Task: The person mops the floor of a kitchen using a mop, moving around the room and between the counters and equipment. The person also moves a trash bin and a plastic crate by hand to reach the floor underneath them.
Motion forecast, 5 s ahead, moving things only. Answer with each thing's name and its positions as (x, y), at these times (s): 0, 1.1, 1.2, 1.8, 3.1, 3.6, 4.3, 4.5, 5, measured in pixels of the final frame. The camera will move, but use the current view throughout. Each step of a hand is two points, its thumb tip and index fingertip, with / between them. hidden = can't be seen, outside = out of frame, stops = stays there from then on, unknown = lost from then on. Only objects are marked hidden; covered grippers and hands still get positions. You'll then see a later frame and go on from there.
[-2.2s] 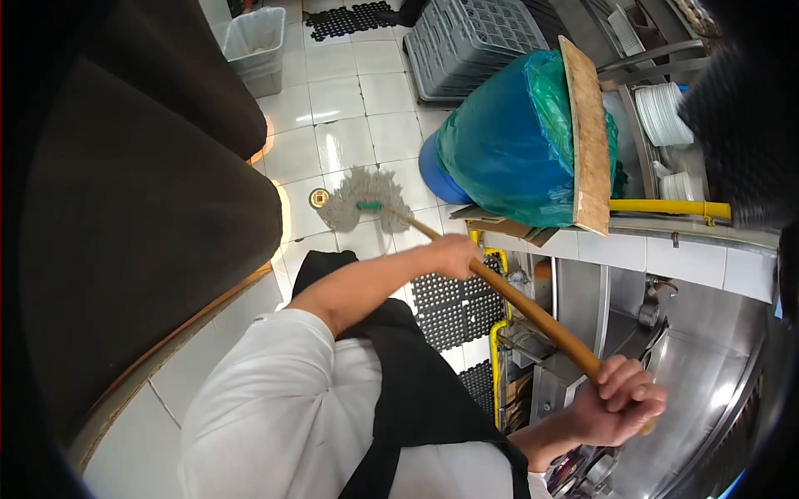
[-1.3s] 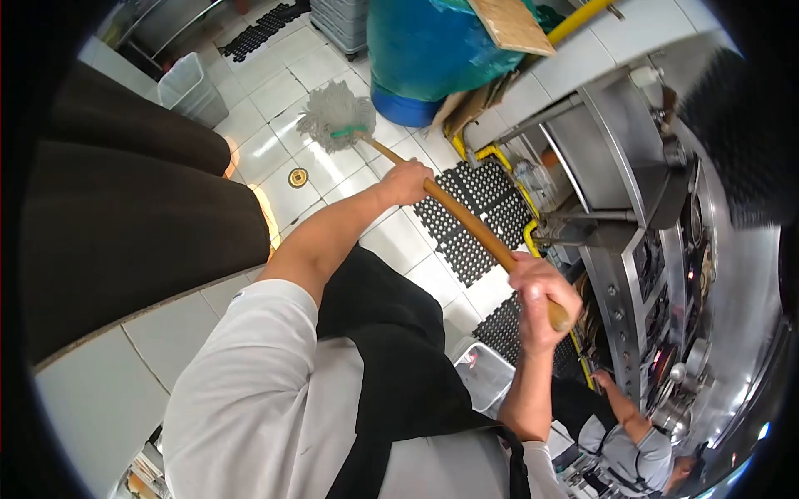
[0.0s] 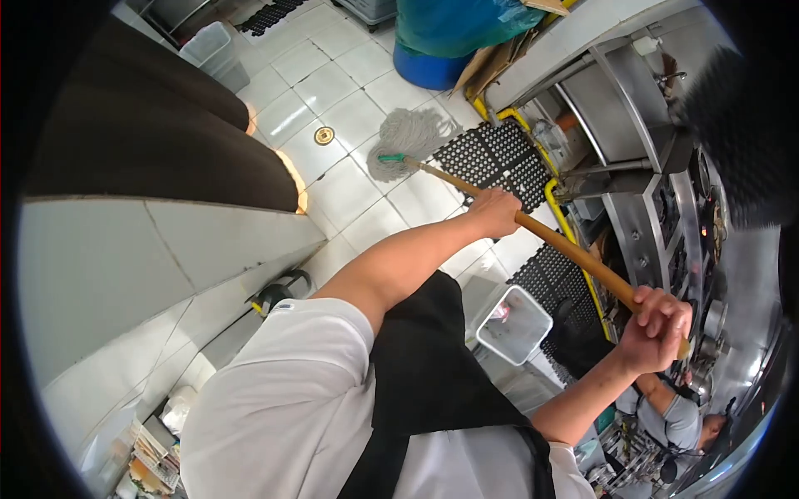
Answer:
string mop with wooden handle: (527, 222) (423, 336) (470, 364) (555, 402) (366, 482) outside (464, 485) (451, 496) outside
left hand: (514, 220)/(507, 216) (412, 292)/(402, 290) (457, 316)/(446, 315) (542, 366)/(545, 363) (383, 439)/(375, 435) (402, 455)/(400, 453) (475, 434)/(474, 432) (463, 452)/(461, 448) outside/(419, 498)
right hand: (682, 316)/(665, 311) (499, 443)/(494, 438) (544, 470)/(538, 461) outside/(599, 489) outside outside outside outside outside

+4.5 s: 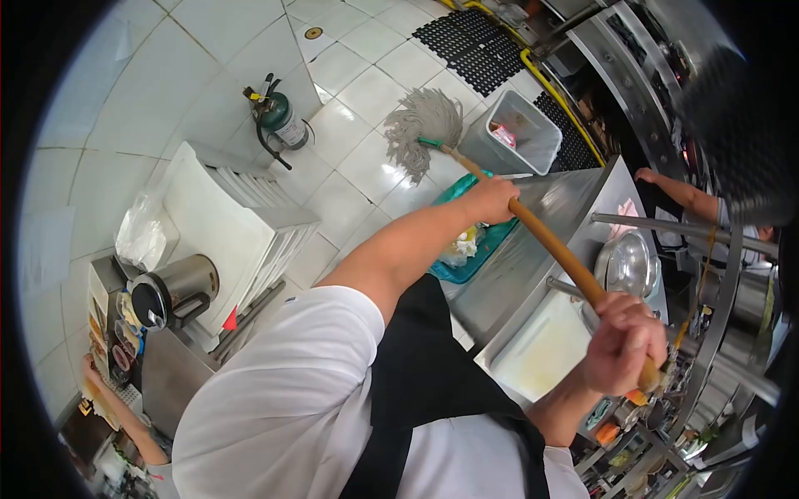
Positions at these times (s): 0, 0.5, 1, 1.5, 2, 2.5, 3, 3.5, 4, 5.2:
string mop with wooden handle: (522, 213) (463, 346) (395, 384) (442, 417) (456, 432) (314, 464) (320, 459) (328, 464) (326, 474) (497, 483)
left hand: (512, 209)/(507, 203) (476, 330)/(469, 316) (416, 351)/(406, 344) (449, 365)/(438, 363) (468, 380)/(462, 377) (332, 405)/(327, 408) (349, 384)/(342, 386) (355, 409)/(349, 410) (335, 421)/(326, 417) (484, 456)/(482, 453)
right hand: (640, 332)/(621, 321) outside/(598, 492) outside outside outside outside outside outside outside outside

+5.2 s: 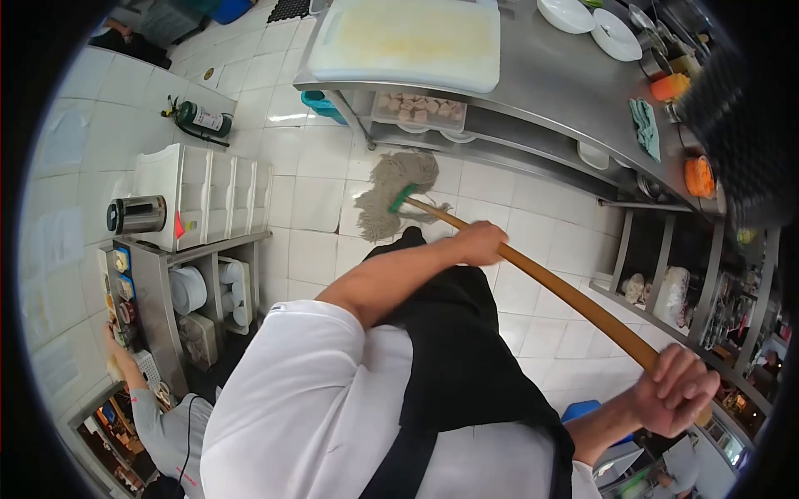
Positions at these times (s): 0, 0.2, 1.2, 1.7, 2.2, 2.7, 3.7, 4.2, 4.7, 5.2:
string mop with wooden handle: (511, 254) (468, 223) (675, 294) (681, 309) (597, 267) (430, 294) (664, 375) (596, 375) (354, 397) (491, 398)
left hand: (501, 252)/(494, 249) (467, 221)/(455, 220) (649, 290)/(644, 285) (656, 307)/(654, 305) (569, 261)/(562, 255) (401, 277)/(384, 275) (645, 362)/(646, 362) (578, 351)/(580, 346) (345, 357)/(338, 355) (468, 359)/(467, 353)
right hand: (708, 394)/(686, 396) (677, 349)/(655, 350) (741, 392)/(732, 390) (739, 401)/(739, 389) (740, 327)/(730, 323) (530, 324)/(519, 322) (708, 450)/(710, 442) (699, 445)/(696, 438) (414, 452)/(404, 453) (579, 452)/(575, 446)

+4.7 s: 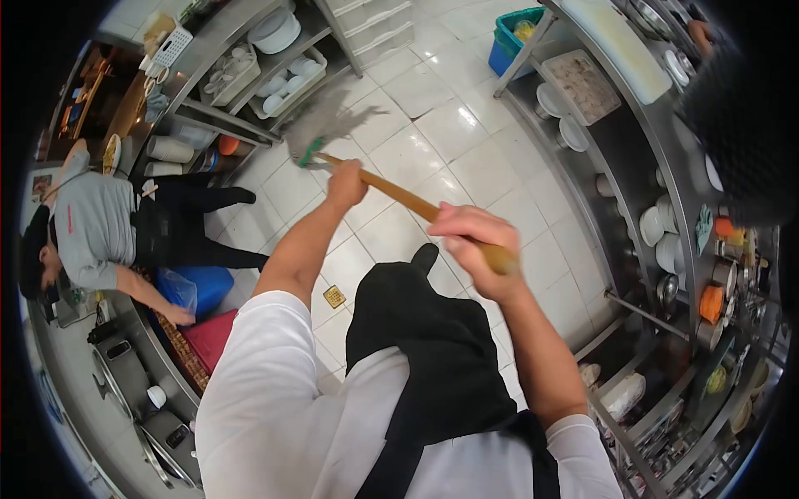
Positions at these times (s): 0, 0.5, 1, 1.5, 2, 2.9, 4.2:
string mop with wooden handle: (373, 181) (500, 306) (574, 465) (553, 420) (336, 263) (561, 463) (380, 356)
left hand: (366, 174)/(360, 167) (472, 275)/(474, 269) (558, 448)/(557, 446) (537, 396)/(538, 394) (346, 243)/(337, 229) (552, 443)/(558, 440) (380, 329)/(366, 313)
right hand: (452, 239)/(438, 232) (577, 419)/(573, 410) outside outside (394, 332)/(385, 323) outside (403, 406)/(400, 401)

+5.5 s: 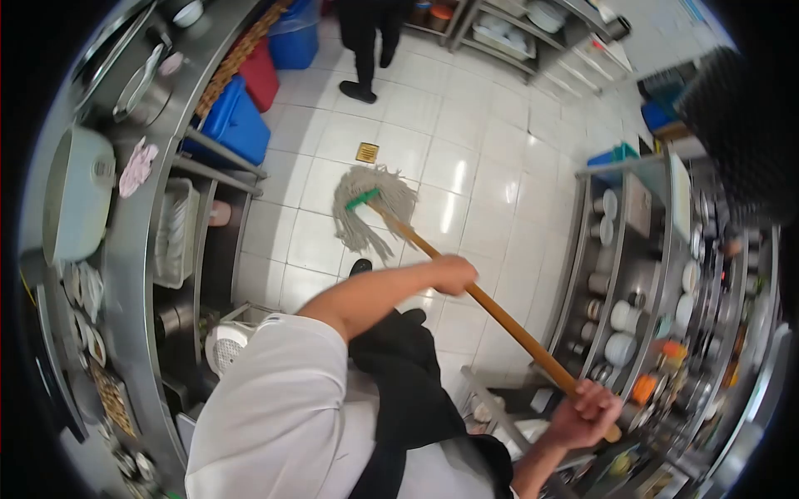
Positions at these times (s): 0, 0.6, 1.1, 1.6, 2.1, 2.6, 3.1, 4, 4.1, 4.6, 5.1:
string mop with wooden handle: (478, 294) (367, 209) (525, 386) (525, 403) (290, 356) (366, 399) (523, 480) (449, 491) (417, 483) (339, 450) outside
left hand: (457, 284)/(461, 284) (358, 198)/(359, 189) (505, 371)/(504, 368) (512, 392)/(507, 386) (298, 323)/(299, 319) (352, 356)/(353, 352) (506, 444)/(513, 444) (449, 464)/(444, 458) (422, 447)/(410, 444) (327, 403)/(328, 396) (430, 482)/(437, 479)
right hand: (616, 404)/(599, 407) (415, 275)/(408, 275) (607, 458)/(595, 457) (643, 465)/(638, 461) (380, 435)/(371, 427) (458, 489)/(451, 477) outside outside outside outside outside

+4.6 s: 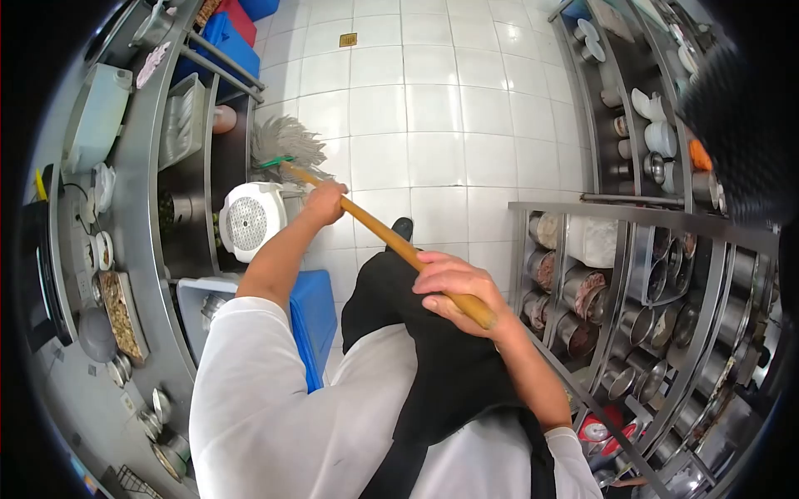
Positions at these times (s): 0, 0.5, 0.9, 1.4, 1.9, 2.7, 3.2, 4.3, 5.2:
string mop with wooden handle: (351, 208) (529, 332) (556, 392) (424, 301) (404, 335) outside (491, 434) (503, 496) (518, 419)
left hand: (343, 198)/(344, 189) (508, 303)/(515, 297) (544, 375)/(544, 367) (419, 261)/(422, 257) (395, 295)/(397, 289) (462, 461)/(468, 460) (474, 383)/(477, 384) (487, 470)/(488, 468) (513, 353)/(518, 345)
right hand: (425, 298)/(424, 288) (607, 448)/(606, 437) (638, 498)/(643, 490) (493, 436)/(487, 432) (455, 454)/(454, 449) outside outside outside (523, 492)/(524, 488)

